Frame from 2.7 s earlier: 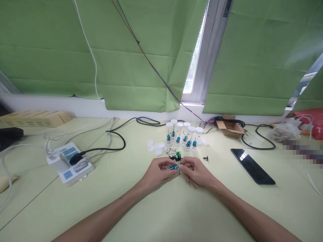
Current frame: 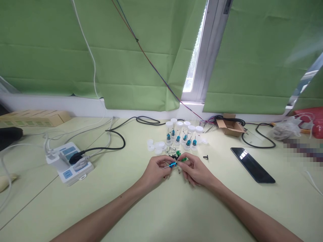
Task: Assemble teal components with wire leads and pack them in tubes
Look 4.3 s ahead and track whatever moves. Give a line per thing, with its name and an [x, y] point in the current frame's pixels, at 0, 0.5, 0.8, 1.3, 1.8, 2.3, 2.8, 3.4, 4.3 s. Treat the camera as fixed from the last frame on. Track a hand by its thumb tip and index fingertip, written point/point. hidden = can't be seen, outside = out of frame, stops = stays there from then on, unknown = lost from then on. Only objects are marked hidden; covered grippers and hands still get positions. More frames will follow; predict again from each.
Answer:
right hand: [178, 162]/[178, 163] [179, 159]/[183, 172] [177, 165]/[177, 165] [178, 161]/[180, 172] [178, 162]/[182, 172] [178, 164]/[180, 170] [178, 164]/[179, 168] [179, 164]/[178, 164] [178, 165]/[178, 165]

